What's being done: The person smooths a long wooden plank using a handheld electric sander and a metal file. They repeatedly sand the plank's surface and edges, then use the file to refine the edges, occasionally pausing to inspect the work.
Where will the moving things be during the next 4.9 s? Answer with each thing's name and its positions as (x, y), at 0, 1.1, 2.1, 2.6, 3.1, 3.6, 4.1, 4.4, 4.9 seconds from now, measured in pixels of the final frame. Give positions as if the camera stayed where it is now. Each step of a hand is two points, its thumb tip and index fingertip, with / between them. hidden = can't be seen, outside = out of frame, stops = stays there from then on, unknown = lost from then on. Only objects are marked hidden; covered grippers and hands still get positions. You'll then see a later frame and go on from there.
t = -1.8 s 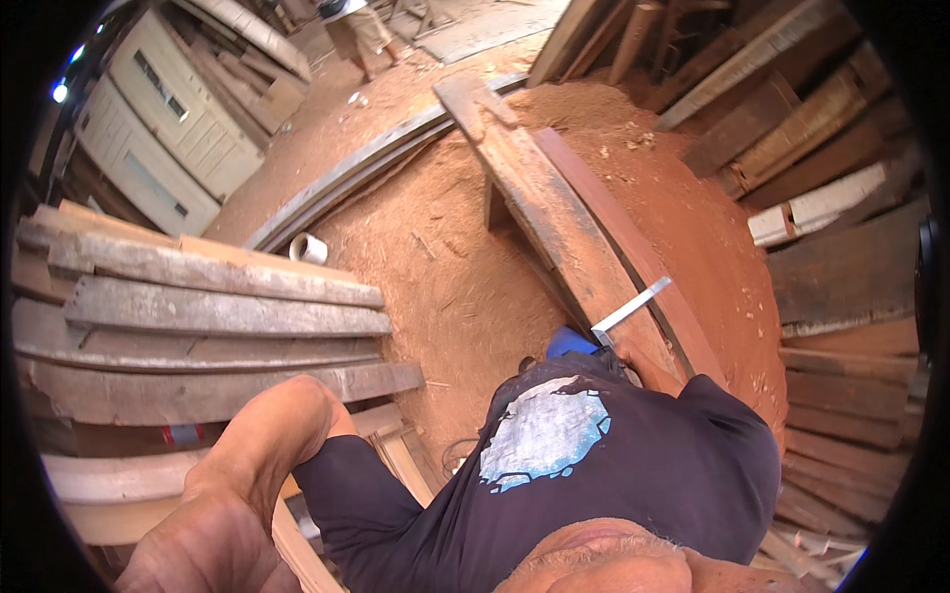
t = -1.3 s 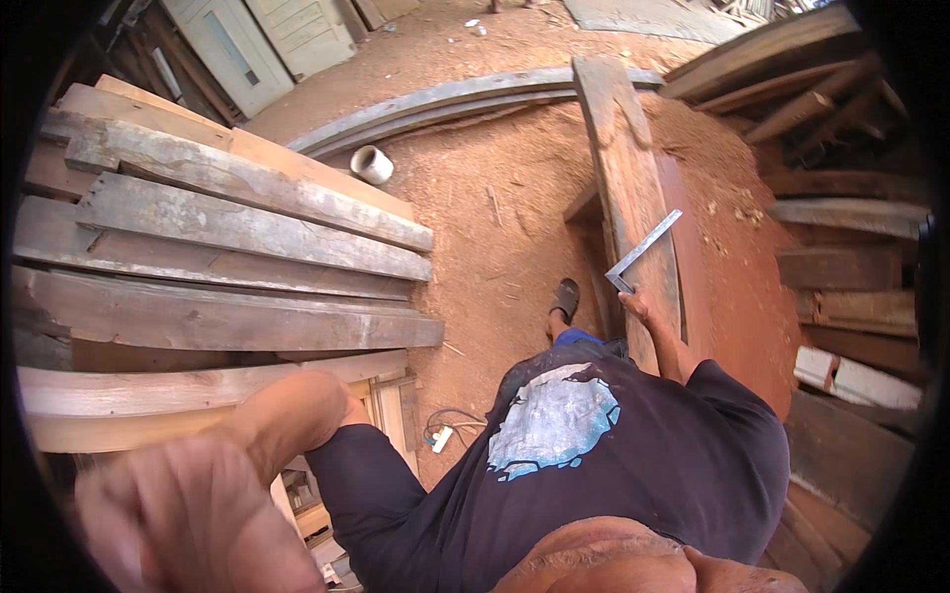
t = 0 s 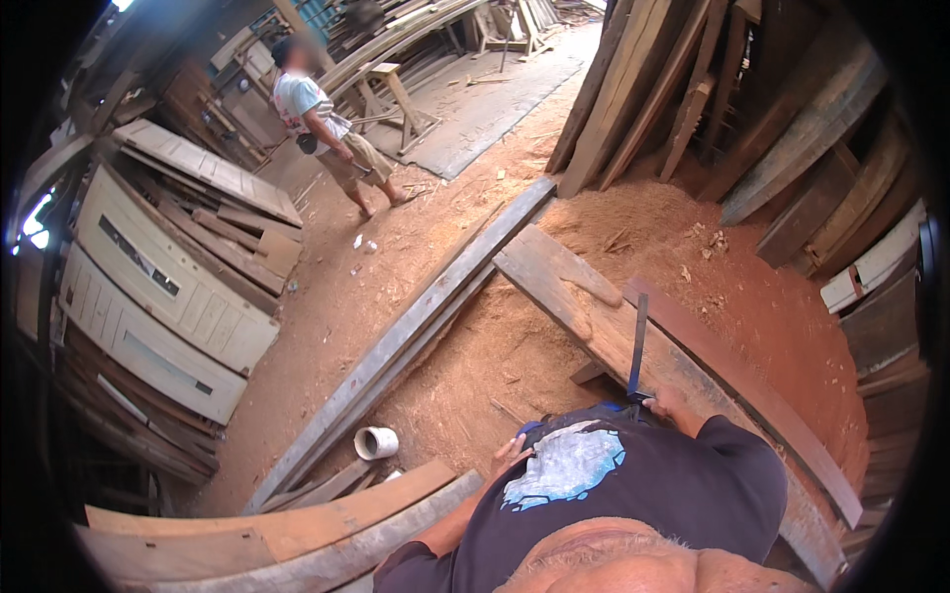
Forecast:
left hand: (526, 462)/(529, 447) (506, 479)/(507, 463) (517, 473)/(522, 456) (518, 472)/(521, 450) (513, 469)/(518, 451) (512, 471)/(516, 452) (511, 472)/(515, 453) stops

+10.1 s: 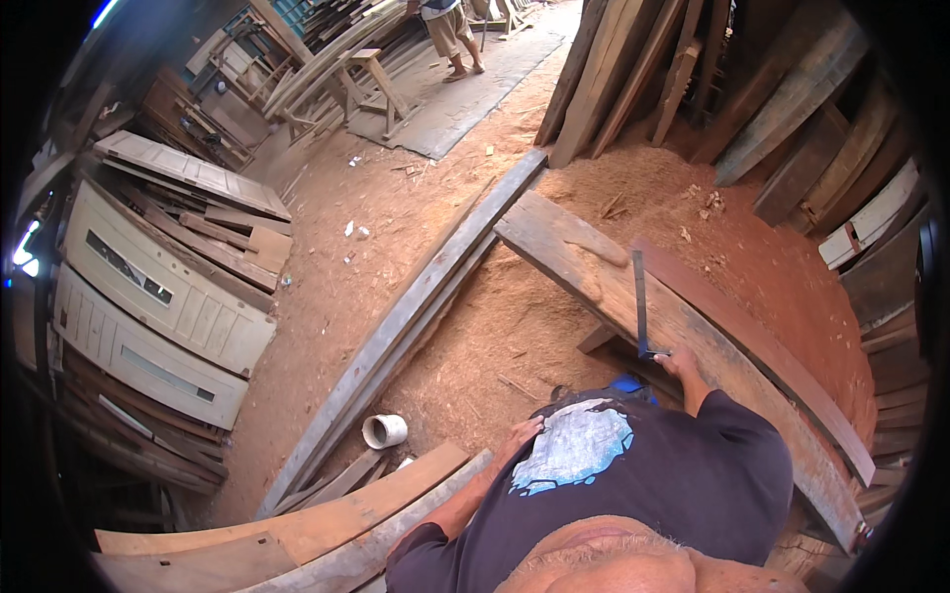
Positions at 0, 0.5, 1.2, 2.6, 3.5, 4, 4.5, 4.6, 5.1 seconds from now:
metal try square: (641, 308) (642, 308) (641, 305) (661, 405) (703, 484) (676, 528) (684, 532) (681, 533) (699, 562)
left hand: (533, 445)/(539, 426) (531, 444)/(538, 425) (528, 446)/(534, 427) (575, 498)/(600, 471) (627, 453)/(653, 452) (663, 403)/(681, 412) (698, 405)/(706, 415) (703, 415)/(711, 427) (739, 467)/(742, 479)
right hand: (658, 359)/(676, 359) (656, 357)/(674, 355) (658, 356)/(675, 354) (659, 459)/(665, 461) (668, 503)/(660, 509) (663, 503)/(649, 507) (673, 509)/(660, 513) (670, 512)/(660, 515) (679, 552)/(676, 550)

